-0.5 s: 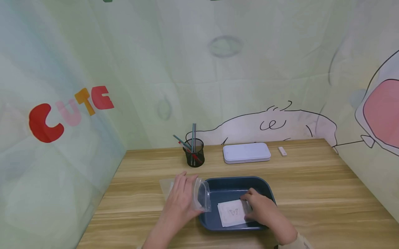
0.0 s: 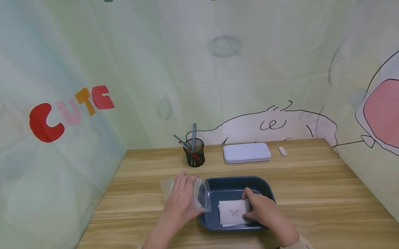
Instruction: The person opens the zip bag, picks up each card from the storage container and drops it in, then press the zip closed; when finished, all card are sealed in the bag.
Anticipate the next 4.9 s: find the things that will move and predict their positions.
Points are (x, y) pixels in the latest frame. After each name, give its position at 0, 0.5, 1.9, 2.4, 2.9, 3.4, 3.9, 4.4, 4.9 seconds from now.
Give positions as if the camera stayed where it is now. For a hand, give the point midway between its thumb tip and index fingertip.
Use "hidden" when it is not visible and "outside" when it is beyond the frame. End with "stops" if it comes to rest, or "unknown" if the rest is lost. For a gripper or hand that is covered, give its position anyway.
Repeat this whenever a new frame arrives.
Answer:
clear plastic zip bag: (186, 195) (186, 195) (188, 194) (190, 194) (194, 195) (196, 196) (186, 196) (180, 197) (181, 197)
white butterfly card: (235, 212) (229, 209) (219, 193) (210, 194) (204, 197) hidden hidden hidden hidden
left hand: (194, 192) (194, 192) (197, 192) (198, 192) (201, 192) (205, 195) (194, 193) (188, 194) (189, 195)
right hand: (235, 205) (230, 194) (227, 181) (216, 184) (206, 190) (201, 195) (228, 195) (235, 208) (236, 206)

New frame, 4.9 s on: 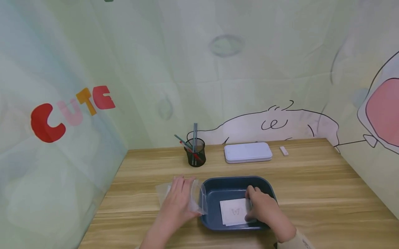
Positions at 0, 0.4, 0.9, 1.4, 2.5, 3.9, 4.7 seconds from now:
white butterfly card: (236, 211) (237, 209) (238, 196) (241, 191) (214, 194) (200, 200) hidden
right hand: (237, 206) (238, 199) (237, 186) (239, 176) (219, 179) (199, 186) (237, 209)

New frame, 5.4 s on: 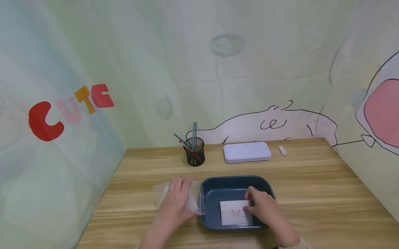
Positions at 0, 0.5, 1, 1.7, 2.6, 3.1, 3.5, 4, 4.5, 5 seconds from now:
clear plastic zip bag: (180, 198) (179, 198) (181, 197) (182, 196) (188, 197) (187, 196) (188, 196) (183, 196) stops
white butterfly card: (236, 212) (236, 203) (231, 193) (220, 196) (205, 200) (200, 200) hidden hidden hidden hidden
white butterfly card: hidden (238, 214) (238, 214) (238, 214) (238, 214) (238, 214) (238, 214) (238, 214) (237, 212) (234, 202)
left hand: (188, 195) (189, 195) (191, 196) (191, 195) (197, 195) (197, 195) (198, 195) (193, 194) stops
right hand: (237, 202) (235, 188) (235, 180) (226, 182) (206, 187) (197, 192) (197, 196) (236, 205) (238, 210) (234, 202)

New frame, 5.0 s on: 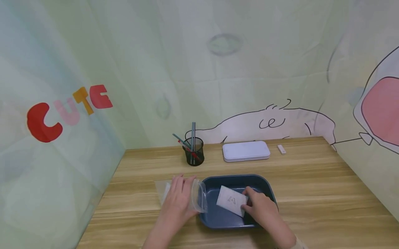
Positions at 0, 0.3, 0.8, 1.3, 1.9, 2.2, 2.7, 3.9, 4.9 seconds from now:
clear plastic zip bag: (181, 195) (181, 196) (181, 196) (181, 195) (183, 195) (185, 195) (186, 195) (188, 195) (202, 182)
white butterfly card: (232, 201) (232, 191) (234, 188) (233, 187) (219, 190) (215, 191) (205, 195) hidden hidden
left hand: (191, 193) (191, 192) (191, 192) (190, 191) (193, 192) (195, 192) (195, 191) (197, 192) (205, 178)
right hand: (233, 201) (233, 194) (236, 181) (235, 179) (218, 183) (212, 185) (200, 190) (192, 196) (205, 187)

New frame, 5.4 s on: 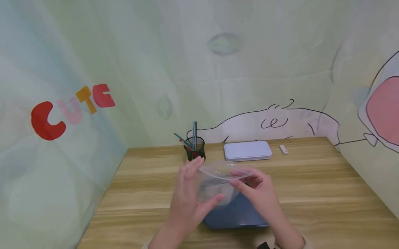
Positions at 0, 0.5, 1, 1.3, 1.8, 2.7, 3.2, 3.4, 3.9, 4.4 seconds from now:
clear plastic zip bag: (221, 185) (230, 200) (229, 201) (229, 203) (226, 197) (223, 196) (217, 194) (212, 195) (187, 192) (173, 187)
left hand: (207, 176) (215, 181) (219, 182) (218, 183) (211, 183) (195, 178) (188, 177) (183, 175) (155, 162) (142, 158)
right hand: (224, 177) (227, 181) (224, 182) (223, 183) (230, 182) (239, 179) (234, 179) (229, 178) (204, 182) (190, 211)

